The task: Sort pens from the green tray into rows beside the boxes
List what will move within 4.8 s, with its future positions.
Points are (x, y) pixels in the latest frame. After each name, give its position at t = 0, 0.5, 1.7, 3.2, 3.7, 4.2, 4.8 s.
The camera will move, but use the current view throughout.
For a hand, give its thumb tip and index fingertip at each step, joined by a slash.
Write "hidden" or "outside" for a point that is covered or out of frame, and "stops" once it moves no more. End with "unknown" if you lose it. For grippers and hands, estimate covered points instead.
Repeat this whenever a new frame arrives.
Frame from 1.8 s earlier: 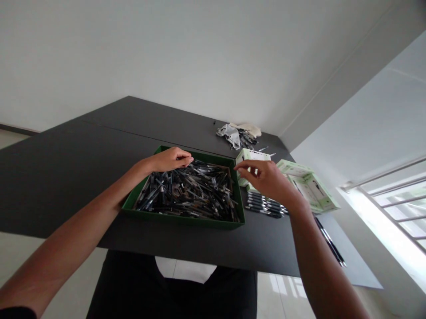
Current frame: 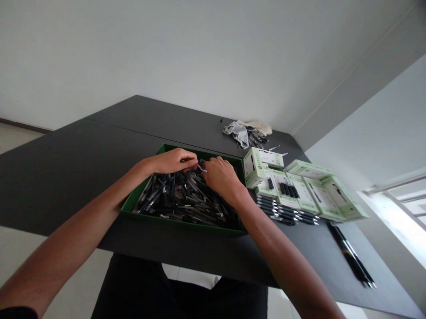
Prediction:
left hand: (201, 164)/(190, 171) (199, 162)/(193, 168) (196, 165)/(185, 163) (194, 171)/(194, 173) (195, 172)/(195, 176) (195, 171)/(194, 176) (189, 155)/(199, 149)
right hand: (204, 170)/(204, 170) (201, 174)/(201, 179) (199, 178)/(194, 177) (200, 176)/(201, 180) (200, 177)/(202, 180) (200, 178)/(199, 181) (196, 184)/(193, 188)

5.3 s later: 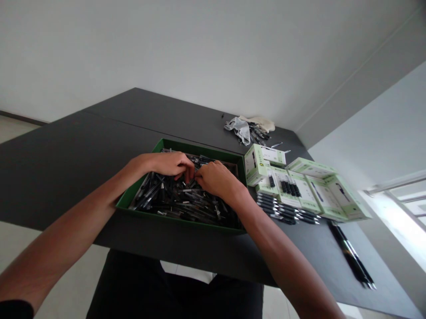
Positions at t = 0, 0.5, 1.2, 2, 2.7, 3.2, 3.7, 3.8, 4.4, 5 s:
left hand: (183, 173)/(190, 182) (180, 170)/(185, 183) (183, 164)/(185, 172) (179, 146)/(184, 152) (192, 166)/(197, 166) (196, 168)/(193, 174) (192, 168)/(203, 165) (192, 169)/(202, 168) (194, 170)/(201, 171) (203, 161)/(200, 166)
right hand: (198, 176)/(196, 179) (196, 184)/(188, 188) (191, 179)/(191, 185) (197, 165)/(194, 169) (215, 148)/(206, 154) (228, 134)/(215, 135) (217, 142)/(207, 144) (218, 146)/(207, 150) (209, 172)/(207, 170) (198, 151)/(194, 152)

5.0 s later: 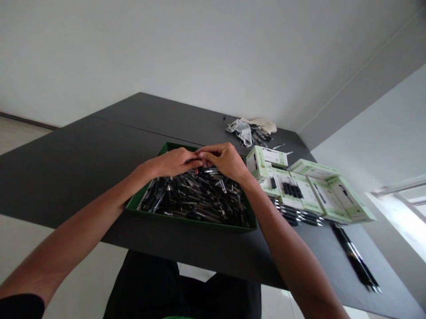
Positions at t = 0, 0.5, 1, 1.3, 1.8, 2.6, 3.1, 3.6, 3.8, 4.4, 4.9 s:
bunch of clear and black pens: (199, 158) (195, 148) (196, 145) (201, 151) (201, 153) (197, 156) (194, 149) (194, 146) (193, 144) (194, 149) (190, 142)
left hand: (205, 163)/(202, 168) (202, 153)/(197, 159) (203, 150)/(200, 155) (205, 159)/(203, 166) (205, 162)/(205, 167) (204, 163)/(205, 166) (203, 155)/(202, 157) (198, 151)/(197, 158) (198, 145)/(195, 157) (201, 159)/(206, 154) (196, 145)/(197, 150)
right hand: (200, 153)/(196, 154) (223, 134)/(216, 137) (216, 138)/(211, 141) (210, 142)/(209, 141) (209, 144)/(202, 150) (207, 145)/(201, 144) (220, 174)/(215, 175) (214, 161)/(209, 159) (211, 153)/(204, 142) (203, 144)/(205, 135) (205, 173)/(199, 175)

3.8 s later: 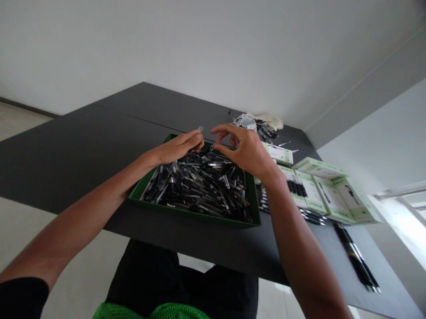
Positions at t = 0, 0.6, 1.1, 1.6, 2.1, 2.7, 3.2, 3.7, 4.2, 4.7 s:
left hand: (204, 137)/(200, 149) (207, 151)/(211, 146) (202, 136)/(202, 142) stops
right hand: (217, 146)/(211, 134) (209, 135)/(212, 126) (209, 166)/(203, 168) (208, 185)/(194, 191) (210, 177)/(204, 181) (202, 173)/(202, 182) (208, 185)/(204, 191) (211, 184)/(210, 187) (198, 187)/(197, 191) (199, 187)/(194, 180)

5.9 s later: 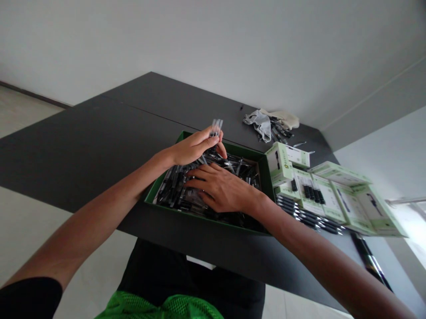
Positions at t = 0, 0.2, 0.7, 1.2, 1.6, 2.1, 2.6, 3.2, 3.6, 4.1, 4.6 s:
right hand: (197, 193)/(187, 189) (196, 200)/(187, 196) (202, 190)/(204, 192) (183, 196)/(171, 196) (193, 186)/(199, 190) (192, 185)/(192, 188) (196, 187)/(195, 186) (182, 191)/(179, 190) (187, 192)/(196, 192) (189, 188)/(184, 177) (189, 185)/(190, 176)

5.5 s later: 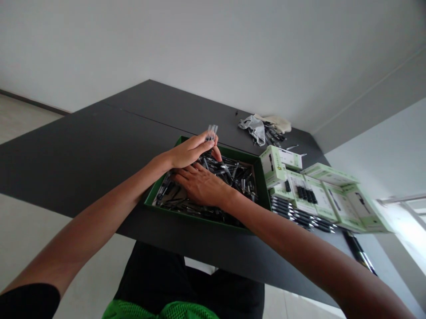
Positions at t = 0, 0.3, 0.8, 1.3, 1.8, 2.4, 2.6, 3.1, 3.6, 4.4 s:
right hand: (184, 187)/(171, 177) (185, 189)/(170, 178) (175, 188)/(170, 173) (175, 191)/(169, 172) (188, 183)/(170, 174) (187, 184)/(173, 177) (189, 179)/(181, 175) (191, 178)/(186, 175) (191, 178)/(187, 176) (201, 169)/(197, 163)

